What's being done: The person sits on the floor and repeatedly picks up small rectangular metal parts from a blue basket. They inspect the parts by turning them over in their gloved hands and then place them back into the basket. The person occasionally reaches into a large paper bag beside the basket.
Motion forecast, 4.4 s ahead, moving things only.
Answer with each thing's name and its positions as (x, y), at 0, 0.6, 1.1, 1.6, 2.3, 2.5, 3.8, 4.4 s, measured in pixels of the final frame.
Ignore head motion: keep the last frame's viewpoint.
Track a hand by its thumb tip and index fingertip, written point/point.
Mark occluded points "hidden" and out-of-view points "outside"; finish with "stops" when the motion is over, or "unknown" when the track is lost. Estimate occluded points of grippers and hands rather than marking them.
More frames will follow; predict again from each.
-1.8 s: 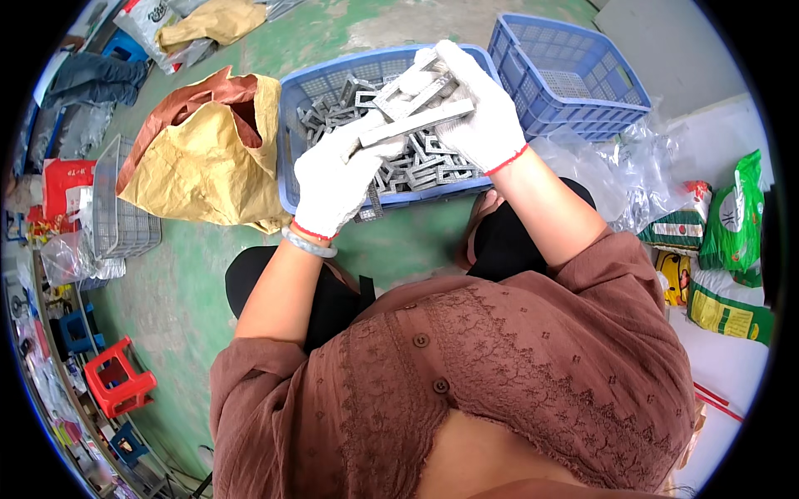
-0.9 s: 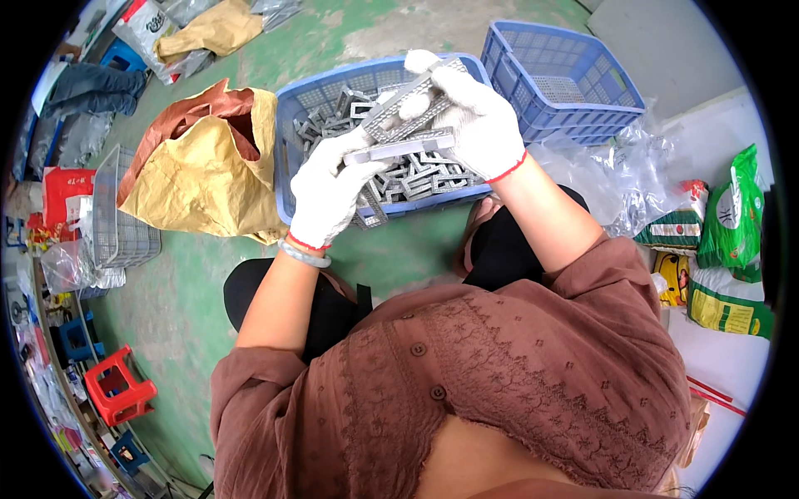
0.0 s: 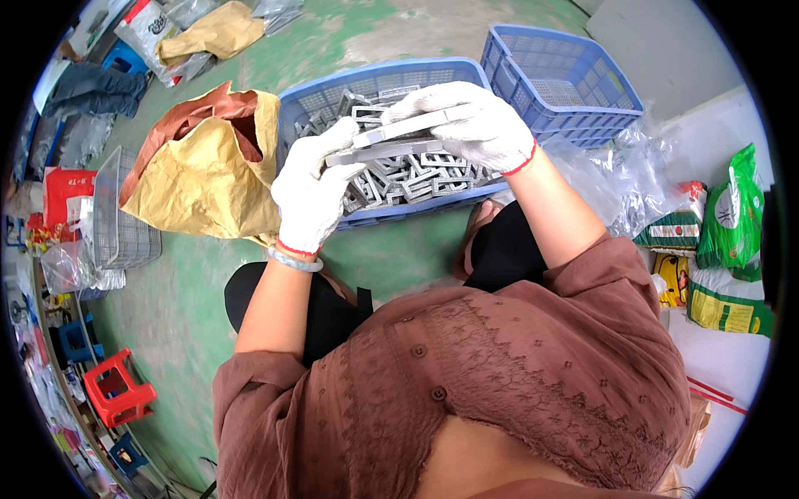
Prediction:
yellow woven sack with red lining: (206, 168) (206, 168) (206, 168) (206, 168) (206, 168) (206, 168) (206, 168) (221, 177)
rectangular metal frame part: (356, 203) (349, 206) (352, 211) (364, 205) (365, 222) (365, 221) hidden hidden
rectangular metal frame part: (385, 151) (382, 142) (385, 130) (377, 133) (381, 174) (374, 169) hidden hidden
rectangular metal frame part: (409, 125) (407, 115) (396, 100) (401, 103) (396, 143) (384, 133) hidden hidden
left hand: (356, 165)/(344, 130) (353, 157)/(349, 140) (361, 152)/(355, 143) (367, 149)/(343, 116) (347, 140)/(368, 136) (341, 139)/(362, 135) (187, 74)/(186, 75) (186, 164)/(189, 154)
right hand: (443, 141)/(407, 120) (426, 114)/(398, 92) (418, 97)/(395, 88) (420, 123)/(393, 89) (444, 152)/(392, 107) (430, 120)/(389, 91) (383, 135)/(379, 121) (393, 132)/(386, 121)

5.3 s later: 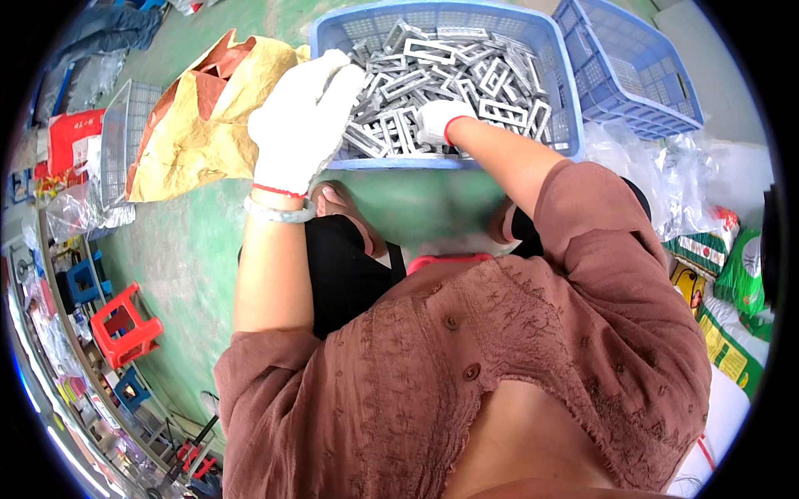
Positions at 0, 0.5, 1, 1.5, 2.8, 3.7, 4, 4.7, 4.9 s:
rectangular metal frame part: hidden hidden hidden (411, 111) (464, 75) (461, 73) (465, 81) hidden hidden
rectangular metal frame part: hidden hidden hidden hidden (501, 135) (503, 136) (497, 131) (504, 106) (507, 100)
left hand: (356, 79)/(337, 64) (354, 107)/(351, 84) (363, 107)/(356, 83) (369, 99)/(363, 89) (425, 86)/(401, 30) (443, 102)/(398, 16) (447, 118)/(400, 8) (396, 88)/(408, 49) (482, 124)/(477, 91)
right hand: (422, 136)/(429, 129) (405, 137)/(392, 117) (394, 129)/(401, 121) (411, 97)/(417, 97) (509, 92)/(492, 59) (504, 90)/(503, 23) (505, 88)/(503, 20) (541, 41)/(534, 12) (558, 35)/(538, 7)

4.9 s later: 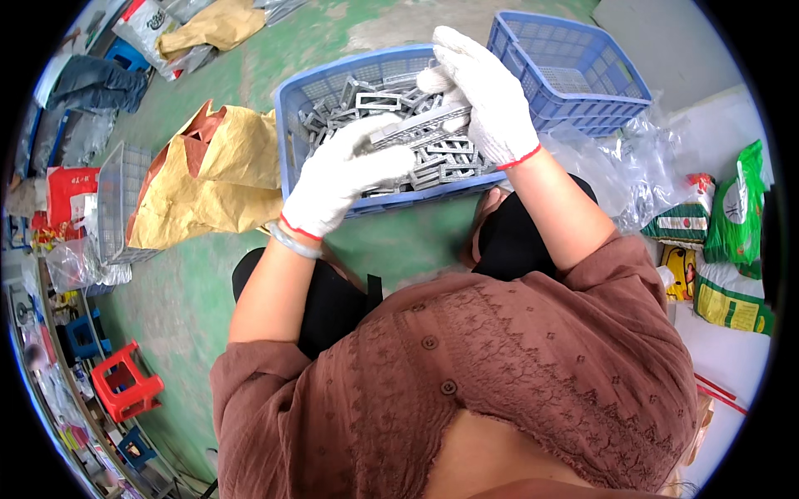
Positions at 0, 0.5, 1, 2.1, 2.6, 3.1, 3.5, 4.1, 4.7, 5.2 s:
rectangular metal frame part: hidden hidden hidden hidden hidden (230, 148) (173, 121) hidden hidden hidden
rectangular metal frame part: (419, 126) (408, 126) (392, 120) hidden (363, 141) (237, 117) (164, 95) hidden hidden hidden
left hand: (397, 149)/(398, 125) (375, 153)/(376, 124) (360, 147)/(361, 116) (373, 151)/(354, 100) (354, 146)/(341, 112) (217, 104)/(205, 85) (142, 96)/(146, 88) (187, 153)/(182, 145) (185, 192)/(181, 161) (203, 171)/(196, 174)
right hand: (446, 58)/(437, 39) (464, 37)/(423, 43) (423, 73)/(411, 97) (418, 121)/(406, 67) (390, 133)/(373, 99) (417, 132)/(417, 104) (413, 137)/(412, 109) (416, 129)/(415, 102) (420, 131)/(417, 105) (411, 135)/(411, 109)

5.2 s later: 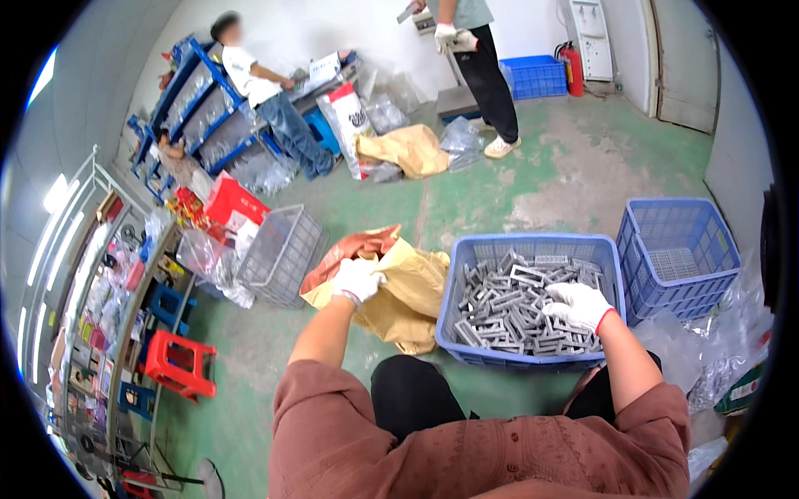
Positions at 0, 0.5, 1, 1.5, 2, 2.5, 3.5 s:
yellow woven sack with red lining: (390, 287) (397, 285) (396, 289) (385, 303) (397, 280) (403, 265) (402, 270)
left hand: (384, 278)/(376, 277) (383, 246)/(381, 252) (415, 251)/(395, 246) (375, 324)/(365, 308) (356, 280)/(360, 280) (360, 250)/(362, 254) (377, 251)/(371, 252)

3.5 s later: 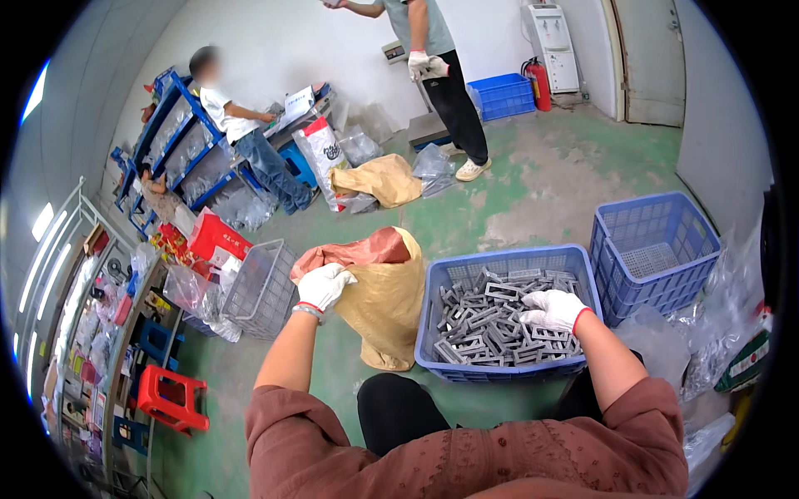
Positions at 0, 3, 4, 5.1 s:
left hand: (351, 278)/(347, 279) (553, 417)/(567, 397) unknown
right hand: (524, 320)/(529, 302) (689, 206)/(698, 191) (556, 294)/(566, 288) (546, 305)/(559, 294)

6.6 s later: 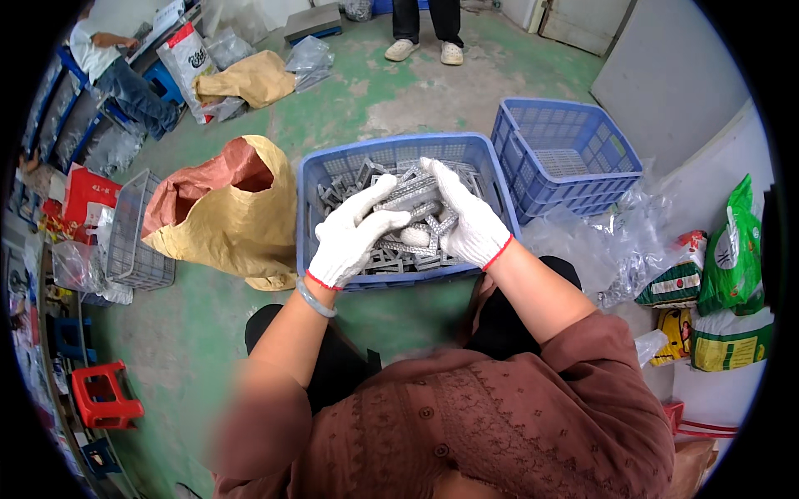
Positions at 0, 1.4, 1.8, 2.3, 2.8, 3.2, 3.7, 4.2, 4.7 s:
rectangular metal frame part: (407, 196) (388, 196) (385, 192) (387, 192) (390, 200) (380, 195) (368, 194) (364, 196) (356, 201)
rectangular metal frame part: (406, 247) (392, 225) (392, 226) (393, 227) (394, 228) (392, 229) (383, 251) (383, 257) (378, 274)
left hand: (390, 217)/(390, 186) (364, 209)/(365, 186) (364, 205)/(366, 187) (367, 206)/(368, 188) (359, 209)/(362, 188) (353, 203)/(358, 179) (335, 188)/(345, 175) (329, 184)/(343, 172) (327, 173)/(337, 156)
right hand: (434, 173)/(414, 166) (424, 200)/(424, 158) (422, 202)/(423, 159) (423, 205)/(426, 155) (423, 207)/(424, 160) (417, 212)/(419, 162) (398, 240)/(389, 188) (395, 249)/(387, 196) (388, 276)/(369, 218)

